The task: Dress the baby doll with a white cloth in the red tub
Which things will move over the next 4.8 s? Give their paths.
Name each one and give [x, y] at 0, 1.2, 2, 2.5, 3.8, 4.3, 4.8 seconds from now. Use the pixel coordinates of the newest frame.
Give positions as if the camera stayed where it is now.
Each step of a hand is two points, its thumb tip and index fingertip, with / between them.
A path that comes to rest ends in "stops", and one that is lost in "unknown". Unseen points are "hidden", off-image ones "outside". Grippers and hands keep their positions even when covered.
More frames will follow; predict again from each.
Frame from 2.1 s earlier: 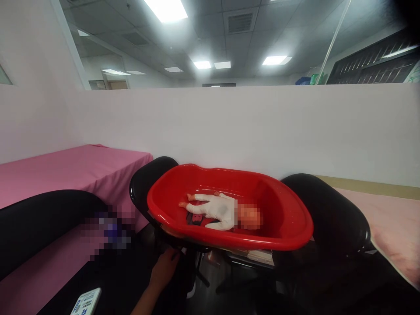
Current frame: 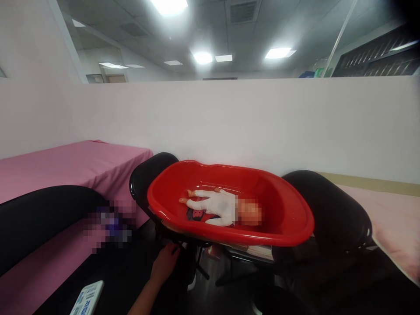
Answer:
right hand: [205, 203]/[193, 199] [195, 312]/[195, 305] unknown

